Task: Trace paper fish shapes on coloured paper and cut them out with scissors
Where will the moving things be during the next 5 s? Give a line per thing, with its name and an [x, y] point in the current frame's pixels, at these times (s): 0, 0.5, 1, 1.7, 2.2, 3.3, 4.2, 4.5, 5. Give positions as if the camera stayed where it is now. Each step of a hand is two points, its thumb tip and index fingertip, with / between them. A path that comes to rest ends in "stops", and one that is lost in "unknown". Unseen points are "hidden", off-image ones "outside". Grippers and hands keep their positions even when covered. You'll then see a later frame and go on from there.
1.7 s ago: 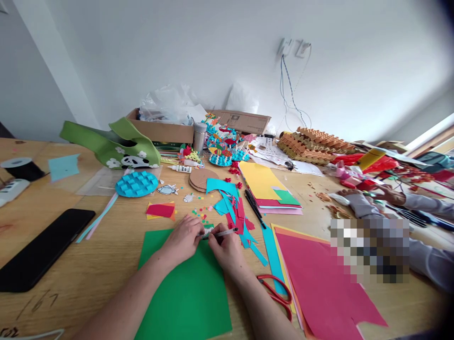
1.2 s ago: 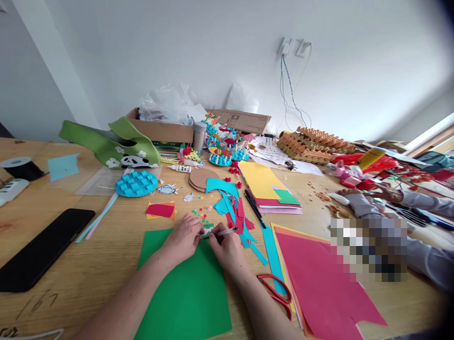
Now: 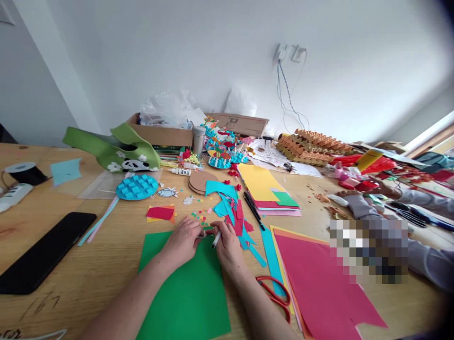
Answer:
white paper fish template: [208, 232] [207, 231] [203, 233] [198, 234] stops
grey pen with black tip: [217, 239] [213, 239] [213, 242] [217, 218] [203, 219] [203, 221] stops
left hand: [197, 237]/[203, 240] [200, 238]/[205, 242] [205, 244]/[207, 242] [205, 251]/[205, 240] [205, 255]/[202, 259] [201, 257]/[204, 254] [203, 258]/[205, 254] [203, 258]/[205, 257] [204, 262]/[205, 263]
right hand: [218, 230]/[210, 227] [219, 233]/[210, 232] [216, 231]/[210, 234] [208, 215]/[202, 216] [195, 215]/[198, 227] [192, 221]/[195, 230] [191, 222]/[194, 233] [192, 223]/[195, 233] [193, 225]/[195, 234]

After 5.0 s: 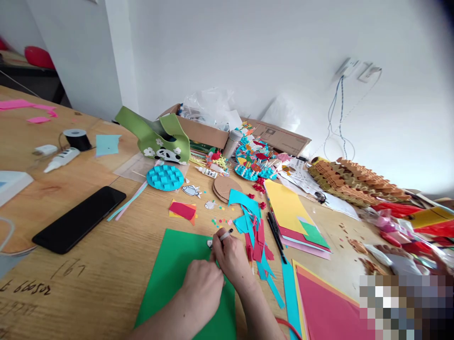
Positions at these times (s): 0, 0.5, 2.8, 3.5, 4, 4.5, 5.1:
grey pen with black tip: [223, 236] [224, 236] [232, 266] [240, 268] [269, 276] [250, 260] [236, 253]
right hand: [216, 236]/[215, 245] [216, 235]/[216, 246] [222, 259]/[218, 262] [230, 258]/[228, 263] [263, 254]/[254, 249] [243, 250]/[241, 245] [235, 252]/[232, 241]

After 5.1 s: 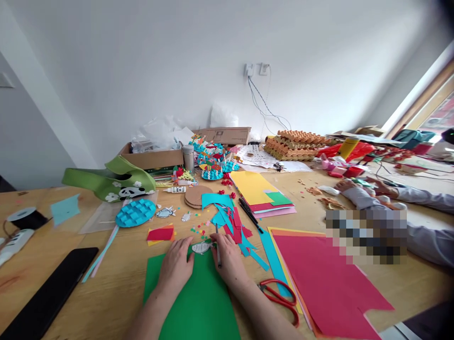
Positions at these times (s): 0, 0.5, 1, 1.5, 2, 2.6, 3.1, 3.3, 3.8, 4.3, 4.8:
white paper fish template: [201, 247] [201, 247] [201, 247] [201, 247] [201, 247] [201, 247] [201, 247] [201, 247] [203, 244] [168, 214] [166, 214]
left hand: [189, 252]/[194, 239] [189, 252]/[194, 238] [187, 251]/[192, 238] [187, 251]/[193, 240] [187, 250]/[192, 239] [186, 250]/[192, 238] [187, 251]/[193, 237] [189, 253]/[195, 236] [181, 251]/[186, 237] [184, 252]/[190, 249] [185, 253]/[190, 250]
right hand: [216, 247]/[210, 239] [214, 246]/[208, 238] [218, 247]/[209, 237] [215, 249]/[208, 240] [217, 252]/[210, 240] [216, 251]/[211, 242] [216, 250]/[212, 242] [216, 250]/[212, 242] [218, 246]/[215, 242] [180, 211]/[178, 206] [180, 204]/[177, 197]

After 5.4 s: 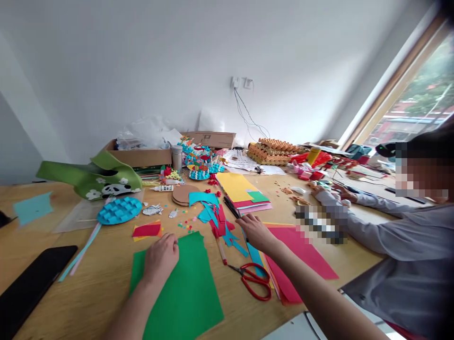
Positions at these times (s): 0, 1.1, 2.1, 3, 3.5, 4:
large green paper sheet: [177, 283] [180, 282] [187, 206] [174, 205] [176, 207] [159, 203]
red-handled scissors: [248, 276] [248, 276] [248, 276] [248, 276] [248, 278] [211, 227]
right hand: [245, 229]/[234, 223] [196, 233]/[192, 234] [229, 203]/[225, 205] [245, 235]/[242, 239] [258, 280]/[250, 281] [205, 232]/[208, 226]

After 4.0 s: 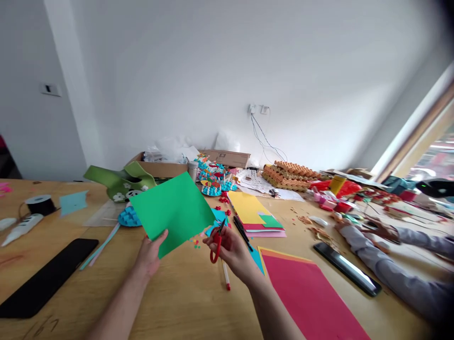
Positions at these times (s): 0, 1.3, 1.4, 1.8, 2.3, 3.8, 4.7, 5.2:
large green paper sheet: [173, 212] [176, 215] [175, 215] [176, 215] [177, 216] [182, 219] stops
right hand: [211, 245]/[215, 240] [199, 242]/[210, 248] [199, 242]/[210, 248] [200, 241]/[212, 248] stops

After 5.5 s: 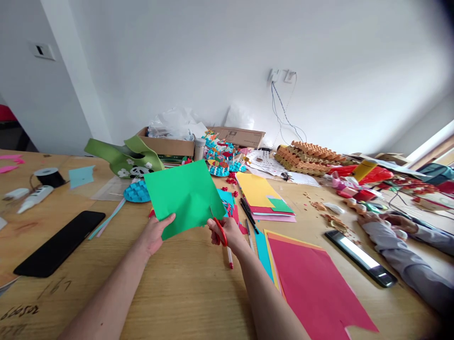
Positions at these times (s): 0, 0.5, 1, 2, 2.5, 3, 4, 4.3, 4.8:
right hand: [205, 220]/[214, 234] [206, 218]/[214, 235] [207, 219]/[214, 235] [207, 218]/[216, 232] [207, 216]/[215, 230] [208, 216]/[216, 228] [209, 217]/[214, 224] stops

